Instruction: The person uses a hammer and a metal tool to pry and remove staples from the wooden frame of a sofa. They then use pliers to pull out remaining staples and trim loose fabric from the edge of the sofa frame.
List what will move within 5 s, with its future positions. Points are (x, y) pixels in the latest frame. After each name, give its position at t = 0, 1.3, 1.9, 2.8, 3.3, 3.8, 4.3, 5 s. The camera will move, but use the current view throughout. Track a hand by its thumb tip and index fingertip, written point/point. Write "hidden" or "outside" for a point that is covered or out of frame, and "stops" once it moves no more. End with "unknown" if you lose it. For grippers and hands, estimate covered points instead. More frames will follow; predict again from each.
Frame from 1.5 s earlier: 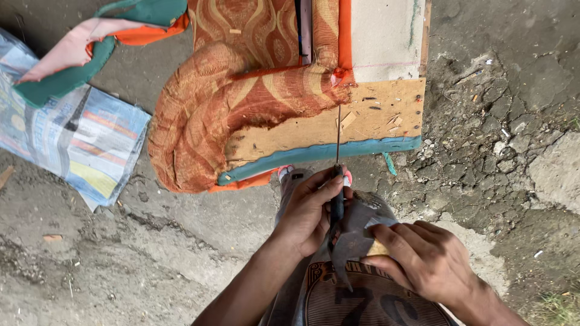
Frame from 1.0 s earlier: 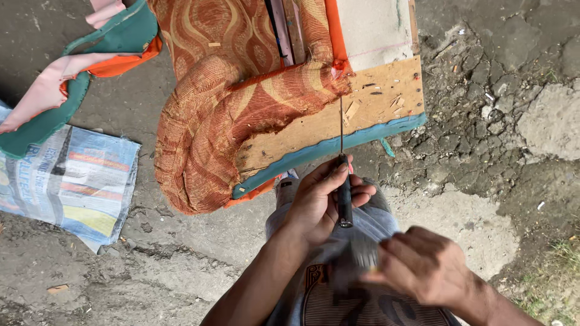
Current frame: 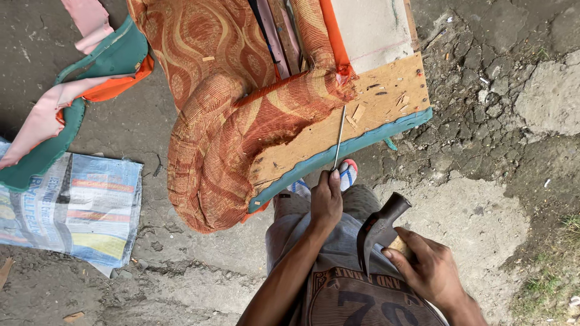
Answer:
claw hammer with wooden handle: (386, 235) (377, 213) (372, 205) (372, 211) (377, 213) (394, 206) (392, 204) (417, 222)
long screwdriver with black handle: (335, 167) (324, 164) (326, 164) (325, 162) (335, 162) (334, 162) (333, 156) (361, 152)
left hand: (335, 172)/(339, 179) (328, 170)/(321, 173) (331, 171)/(326, 178) (330, 169)/(322, 165) (342, 163)/(349, 178) (338, 171)/(342, 175) (340, 169)/(339, 174) (361, 156)/(372, 156)
right hand: (388, 253)/(398, 230) (381, 231)/(387, 208) (377, 222)/(381, 200) (377, 227)/(381, 205) (381, 231)/(385, 209) (396, 224)/(404, 208) (395, 221)/(403, 203) (413, 235)/(426, 211)

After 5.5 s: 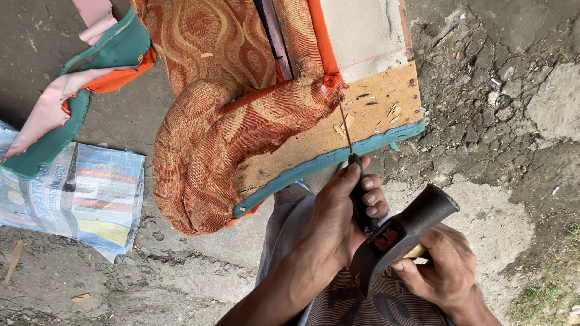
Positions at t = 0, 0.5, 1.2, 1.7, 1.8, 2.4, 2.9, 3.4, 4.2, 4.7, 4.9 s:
claw hammer with wooden handle: (401, 241) (402, 238) (435, 283) (405, 234) (404, 227) (406, 218) (423, 250) (379, 236) (354, 120) (390, 80) (387, 71)
long screwdriver with black handle: (353, 159) (353, 155) (356, 153) (358, 149) (358, 149) (363, 145) (363, 145) (352, 153) (319, 158) (322, 157) (315, 157)
left hand: (353, 165)/(368, 161) (352, 161)/(368, 158) (355, 152)/(368, 153) (357, 147)/(366, 150) (359, 147)/(366, 151) (367, 142)/(377, 154) (361, 141)/(371, 149) (346, 160)/(361, 160) (320, 173)/(316, 176) (324, 170)/(320, 175) (317, 173)/(311, 178)
right hand: (389, 257)/(409, 233) (389, 254)/(408, 230) (399, 260)/(408, 254) (397, 253)/(407, 232) (397, 250)/(409, 224) (399, 246)/(413, 224) (395, 252)/(413, 223) (379, 257)/(393, 225) (354, 140)/(370, 126) (390, 98)/(412, 84) (391, 87)/(409, 72)

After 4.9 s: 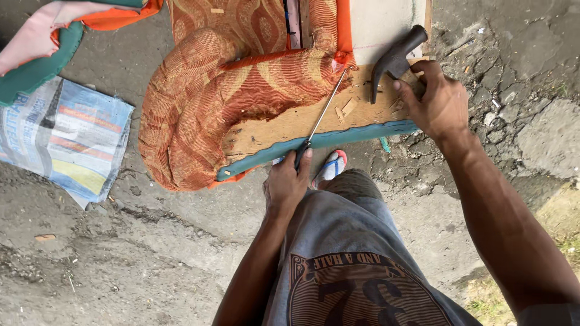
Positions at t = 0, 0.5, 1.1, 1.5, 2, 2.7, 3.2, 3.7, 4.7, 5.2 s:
claw hammer with wooden handle: (398, 66) (391, 65) (393, 66) (397, 83) (500, 94) (530, 3) outside outside outside (535, 5)
long screwdriver with black handle: (309, 139) (306, 155) (310, 143) (287, 80) (457, 32) (420, 20) (404, 29) (405, 34) (436, 66) (415, 51)
left hand: (308, 155)/(300, 160) (304, 171)/(299, 167) (306, 169)/(298, 153) (275, 97)/(259, 79) outside outside outside outside (510, 63)/(506, 60) (458, 41)/(459, 46)
right hand: (399, 83)/(419, 72) (393, 85)/(411, 64) (394, 83)/(413, 68) (399, 95)/(418, 85) (498, 66)/(485, 94) outside/(520, 24) outside outside outside/(523, 3) outside/(519, 18)

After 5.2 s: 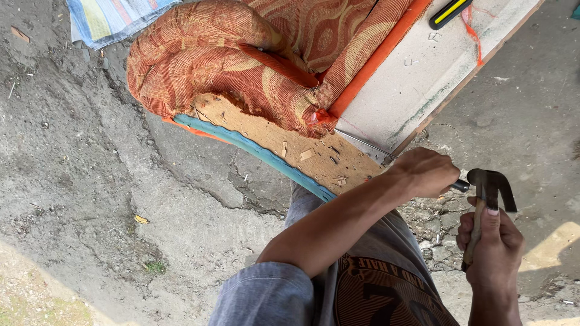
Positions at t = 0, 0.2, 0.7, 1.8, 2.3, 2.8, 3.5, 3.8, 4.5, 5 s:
claw hammer with wooden handle: (484, 204) (492, 209) (524, 134) (566, 123) (519, 144) (520, 134) (515, 161) (508, 171) (523, 165) (514, 148)
long screwdriver with black handle: (401, 160) (412, 143) (421, 118) (424, 111) (419, 97) (417, 130) (411, 154) (397, 121) (402, 123) (385, 131)
left hand: (431, 179)/(429, 184) (463, 158)/(460, 154) (485, 122)/(476, 115) (486, 108)/(477, 104) (465, 77)/(464, 82) (467, 134)/(462, 133) (457, 176)/(459, 170) (446, 130)/(439, 127) (463, 127)/(456, 127) (464, 131)/(442, 134)
right hand: (490, 205)/(471, 202) (501, 209)/(480, 204) (541, 145)/(520, 144) (559, 120)/(533, 119) (519, 148)/(502, 145) (523, 139)/(505, 138) (520, 165)/(500, 159) (510, 174)/(493, 170) (524, 171)/(508, 170) (514, 154)/(498, 151)

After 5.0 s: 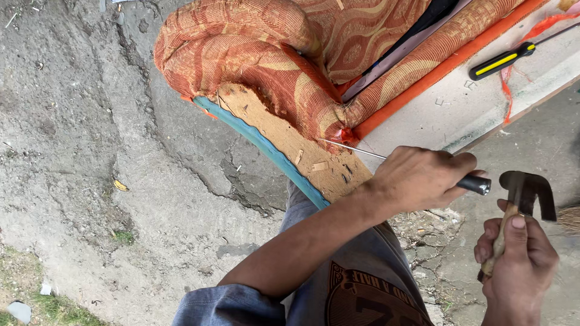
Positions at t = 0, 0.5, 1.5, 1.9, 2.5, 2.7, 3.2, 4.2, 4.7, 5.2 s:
claw hammer with wooden handle: (517, 208) (511, 219) (532, 282) (514, 195) (533, 170) (509, 108) (470, 179) (443, 181) (491, 152) (464, 112)
long screwdriver with black handle: (401, 163) (392, 168) (381, 175) (384, 159) (390, 125) (398, 99) (378, 73) (376, 77) (375, 109) (393, 104)
left hand: (477, 183)/(455, 180) (469, 196)/(447, 185) (451, 211)/(427, 200) (452, 173)/(433, 170) (446, 119)/(443, 109) (446, 86)/(437, 85) (399, 28)/(392, 39) (412, 57)/(408, 55) (420, 93)/(407, 98) (434, 96)/(418, 97)
right hand: (517, 215)/(500, 207) (506, 225)/(494, 212) (529, 270)/(501, 249) (508, 231)/(504, 225) (492, 153)/(498, 170) (486, 142)/(480, 139) (461, 200)/(464, 187) (437, 205)/(441, 189) (467, 186)/(461, 171) (490, 123)/(492, 129)

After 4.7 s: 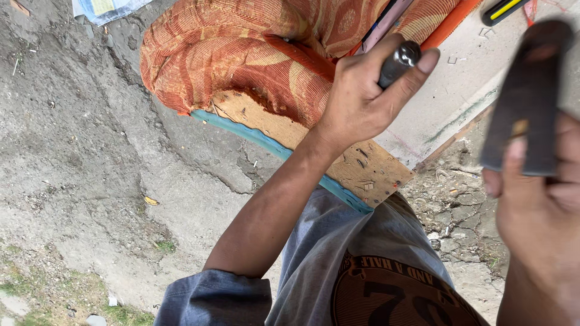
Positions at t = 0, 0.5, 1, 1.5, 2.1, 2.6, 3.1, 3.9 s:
claw hammer with wooden handle: (526, 109) (486, 69) (444, 26) (459, 133) (493, 161) (535, 163) (515, 168) (539, 242)
long screwdriver with black handle: (379, 86) (399, 74) (390, 35) (367, 44) (381, 80) (394, 138) (389, 147) (375, 141)
left hand: (428, 58)/(414, 65) (446, 55)/(427, 60) (435, 1)/(417, 8) (389, 15)/(377, 23) (424, 59)/(417, 68) (472, 160)/(458, 140) (467, 173)/(445, 160) (445, 160)/(431, 147)
right hand: (501, 152)/(491, 136) (520, 75)/(523, 80) (463, 61)/(461, 52) (459, 155)/(461, 135) (487, 183)/(488, 167) (526, 186)/(517, 187) (504, 190)/(503, 176) (519, 192)/(509, 190)

